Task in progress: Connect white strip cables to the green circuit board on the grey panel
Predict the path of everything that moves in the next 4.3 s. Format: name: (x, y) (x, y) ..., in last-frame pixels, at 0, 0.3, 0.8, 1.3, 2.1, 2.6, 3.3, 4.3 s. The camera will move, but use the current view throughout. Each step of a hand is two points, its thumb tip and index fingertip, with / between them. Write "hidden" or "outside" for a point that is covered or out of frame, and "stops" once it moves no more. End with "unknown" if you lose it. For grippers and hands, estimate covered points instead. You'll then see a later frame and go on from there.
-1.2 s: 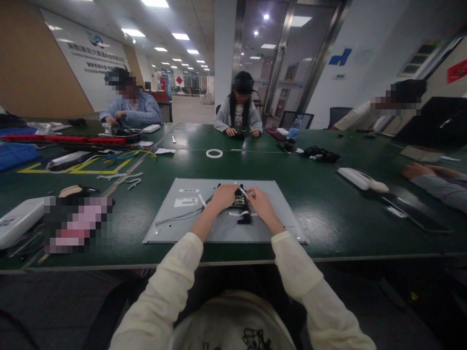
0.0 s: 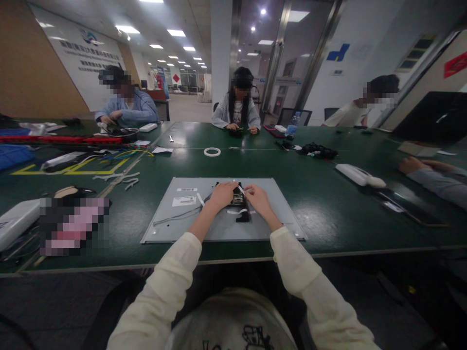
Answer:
grey rectangular panel: (223, 208) (223, 208) (223, 208) (223, 208) (226, 210) (245, 204) (289, 190) (312, 187)
green circuit board in black frame: (233, 197) (233, 197) (233, 197) (233, 197) (233, 197) (242, 191) (286, 179) (307, 178)
white strip: (242, 191) (241, 190) (242, 191) (240, 189) (240, 189) (253, 185) (300, 181) hidden
white strip: (201, 199) (201, 199) (201, 199) (201, 199) (201, 199) (217, 192) (264, 170) (288, 165)
left hand: (230, 191)/(238, 186) (231, 192)/(238, 187) (231, 192)/(238, 186) (229, 192)/(234, 183) (186, 213)/(191, 202) (187, 216)/(192, 206) (189, 217)/(193, 208) (192, 217)/(195, 204)
right hand: (246, 193)/(244, 192) (246, 194)/(245, 192) (249, 197)/(250, 193) (229, 219)/(225, 201) (227, 249)/(221, 222) (237, 229)/(240, 206) (263, 190)/(277, 184) (280, 179)/(298, 179)

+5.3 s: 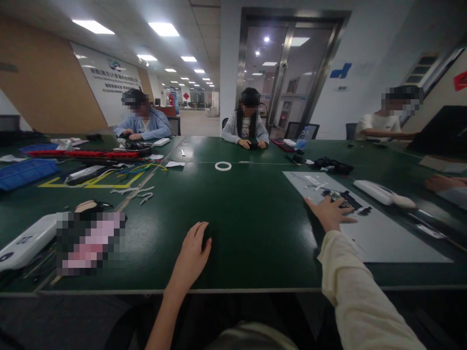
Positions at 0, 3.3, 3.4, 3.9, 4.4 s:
grey rectangular panel: (349, 210) (297, 197) stops
green circuit board in black frame: (343, 201) hidden hidden hidden (285, 193)
white strip: (320, 187) (331, 189) stops

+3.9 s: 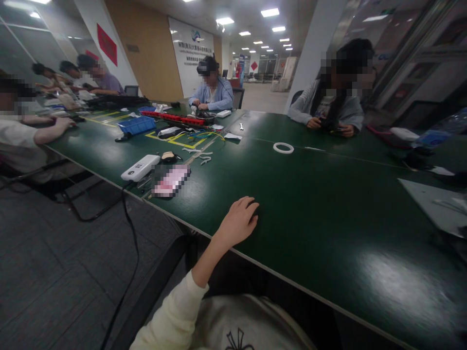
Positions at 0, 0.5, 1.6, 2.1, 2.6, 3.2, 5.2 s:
green circuit board in black frame: hidden (380, 201) (299, 206) (301, 206) (300, 205) (298, 202) (305, 203)
white strip: hidden (383, 225) (319, 224) stops
white strip: hidden hidden outside outside outside (287, 196) (291, 198)
white strip: (451, 205) (451, 205) (451, 205) (451, 205) (451, 205) (451, 205) outside
left hand: (257, 217)/(262, 206) (257, 216)/(263, 206) (314, 201)/(308, 196) (313, 200)/(307, 196) (313, 200)/(308, 195) (308, 200)/(305, 197) (314, 198)/(308, 194)

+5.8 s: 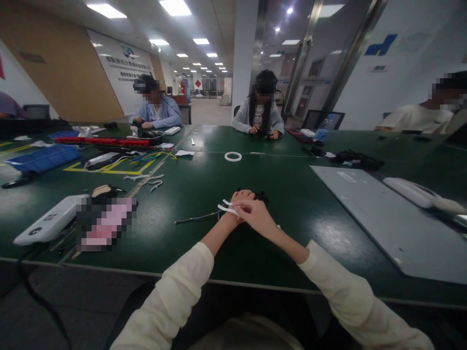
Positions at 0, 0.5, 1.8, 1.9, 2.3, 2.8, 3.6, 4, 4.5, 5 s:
grey rectangular panel: (383, 212) (383, 212) (370, 214) (362, 213) (342, 209) (309, 214) (252, 213) stops
green circuit board in black frame: (255, 202) (252, 204) (251, 207) (251, 205) (253, 197) (254, 190) (254, 204) stops
white strip: (263, 222) (263, 222) (268, 223) (267, 222) (271, 214) (273, 209) (266, 218) stops
white strip: (229, 210) (232, 212) (222, 209) (222, 208) (218, 205) (215, 203) (223, 208) (212, 203) (192, 208) (195, 212)
white strip: (232, 204) (239, 208) (234, 207) (233, 206) (233, 205) (231, 201) (236, 206) (225, 200) (203, 204) (205, 206)
left hand: (255, 203)/(255, 197) (257, 203)/(256, 198) (258, 218)/(257, 200) (258, 218)/(257, 199) (259, 211)/(257, 192) (259, 205)/(255, 182) (259, 215)/(257, 197) (248, 197)/(248, 186) (226, 207)/(224, 191) (226, 207)/(223, 191)
right hand: (235, 209)/(230, 209) (251, 202)/(249, 193) (312, 191)/(308, 190) (305, 192)/(301, 191) (292, 195)/(286, 195) (270, 213)/(262, 211) (255, 294)/(232, 256) (306, 228)/(293, 208) (300, 207)/(296, 196) unknown

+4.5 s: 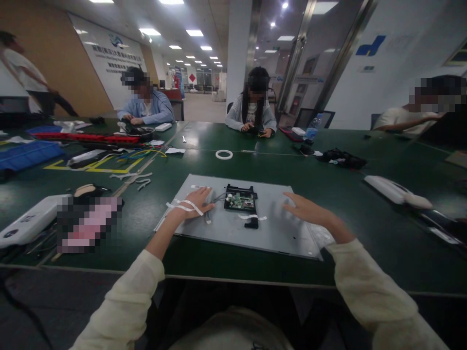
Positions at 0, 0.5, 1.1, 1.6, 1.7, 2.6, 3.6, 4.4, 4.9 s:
white strip: (180, 207) (183, 211) (180, 211) (181, 212) (182, 212) (203, 211) (216, 213) (215, 220) (220, 226)
white strip: (190, 203) (192, 206) (190, 206) (190, 206) (191, 206) (210, 204) (224, 209) (227, 216) (230, 221)
left hand: (213, 205)/(212, 190) (214, 205)/(212, 190) (212, 205)/(210, 191) (213, 204)/(209, 191) (212, 204)/(208, 191) (228, 198)/(226, 188) (246, 203)/(246, 196) (254, 207)/(251, 212) (249, 213)/(249, 209)

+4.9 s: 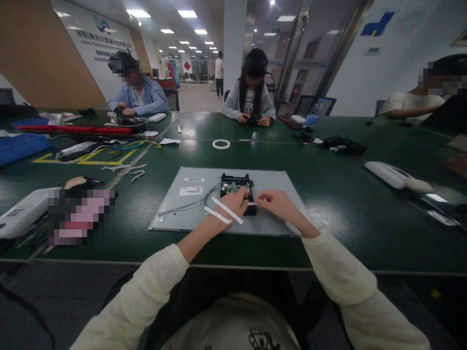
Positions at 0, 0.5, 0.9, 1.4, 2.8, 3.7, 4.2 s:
white strip: (217, 215) (215, 210) (213, 212) (213, 205) (219, 192) stops
white strip: (228, 210) (224, 205) (222, 207) (222, 199) (247, 181) stops
left hand: (247, 201)/(247, 197) (243, 204)/(242, 198) (236, 203)/(240, 198) (238, 194)/(239, 188) (236, 179)/(241, 172) (237, 183)/(243, 179) (237, 183)/(243, 179)
right hand: (257, 201)/(258, 205) (261, 204)/(260, 197) (262, 199)/(259, 195) (234, 216)/(234, 203) (253, 184)/(249, 182) (254, 187)/(253, 184) (258, 191)/(257, 187)

